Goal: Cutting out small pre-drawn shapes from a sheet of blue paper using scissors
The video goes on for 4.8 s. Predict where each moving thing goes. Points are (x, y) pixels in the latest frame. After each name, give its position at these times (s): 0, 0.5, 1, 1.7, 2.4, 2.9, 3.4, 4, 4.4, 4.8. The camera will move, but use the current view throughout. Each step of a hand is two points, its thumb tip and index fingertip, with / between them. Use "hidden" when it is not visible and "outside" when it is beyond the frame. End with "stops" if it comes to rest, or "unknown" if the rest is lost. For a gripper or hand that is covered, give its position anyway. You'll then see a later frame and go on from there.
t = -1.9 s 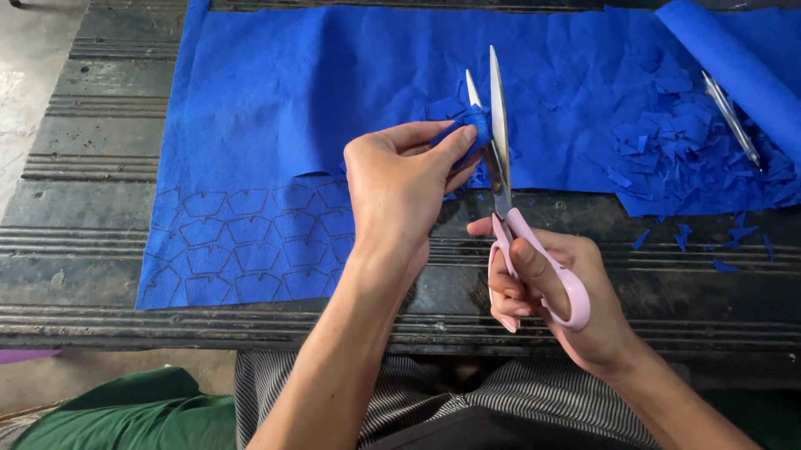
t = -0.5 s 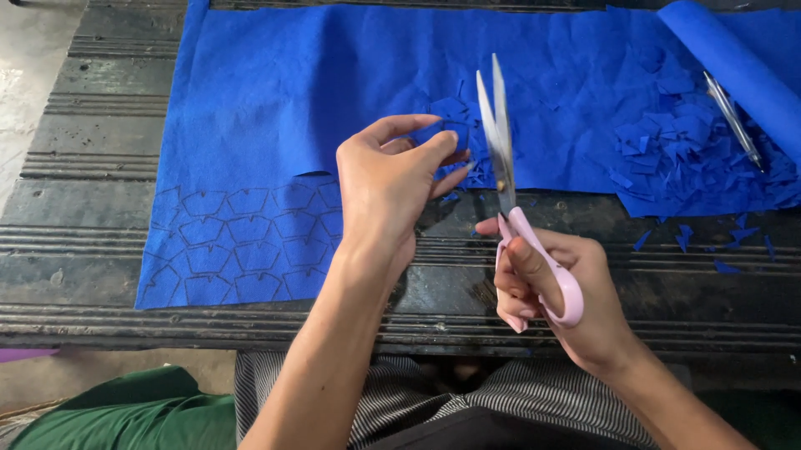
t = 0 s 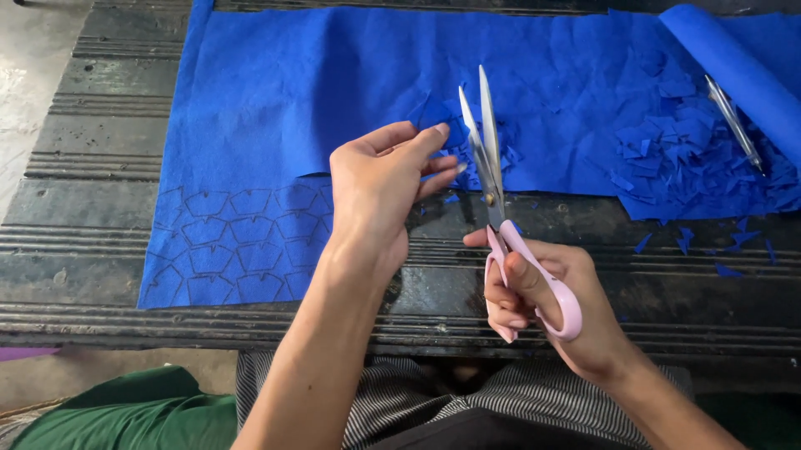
small blue paper piece: (437, 122) (459, 131) (462, 130) (460, 128) (460, 127) (447, 127) (465, 138) stops
left hand: (447, 126)/(430, 132) (466, 131)/(452, 141) (470, 131)/(455, 157) (470, 128)/(459, 144) (467, 128)/(455, 141) (452, 122)/(443, 129) (462, 133)/(462, 141) (466, 133)/(466, 142) stops
right hand: (506, 256)/(462, 246) (507, 256)/(462, 244) (506, 252)/(465, 244) (507, 256)/(475, 254) (499, 260)/(476, 259) (523, 251)/(475, 241) (513, 263)/(460, 251) (515, 262)/(463, 247) (510, 262)/(473, 253) (501, 262)/(474, 258)

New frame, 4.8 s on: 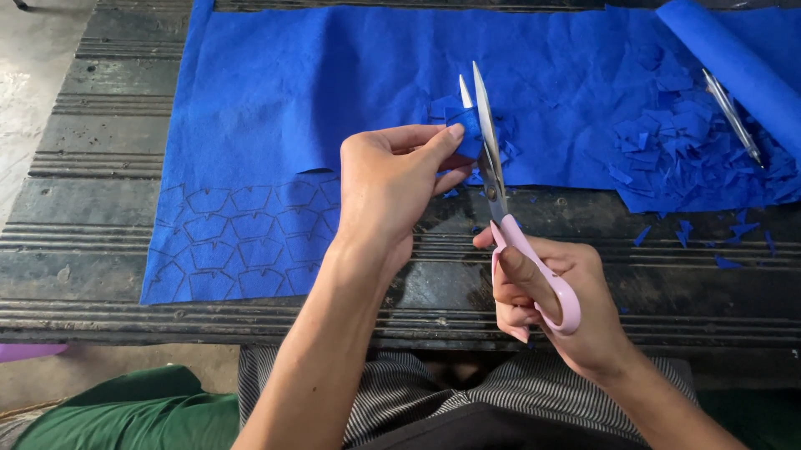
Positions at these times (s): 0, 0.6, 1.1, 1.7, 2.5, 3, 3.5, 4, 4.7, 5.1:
pink-handled scissors: (497, 204) (493, 203) (505, 195) (490, 210) (487, 201) (476, 191) stops
small blue paper piece: (463, 130) (461, 131) (448, 134) (433, 121) (456, 125) (442, 124) (443, 117) stops
left hand: (462, 126)/(467, 136) (461, 126)/(467, 139) (447, 127)/(454, 138) (434, 122)/(415, 110) (459, 128)/(451, 127) (444, 126)/(437, 128) (445, 118)/(437, 122) (448, 120)/(440, 123) stops
right hand: (500, 253)/(474, 251) (496, 250)/(474, 252) (500, 240)/(479, 236) (493, 261)/(462, 248) (495, 249)/(455, 236) (480, 231)/(450, 224) (492, 228)/(445, 227) (480, 230)/(444, 226) (481, 229)/(444, 227) (483, 231)/(453, 238)

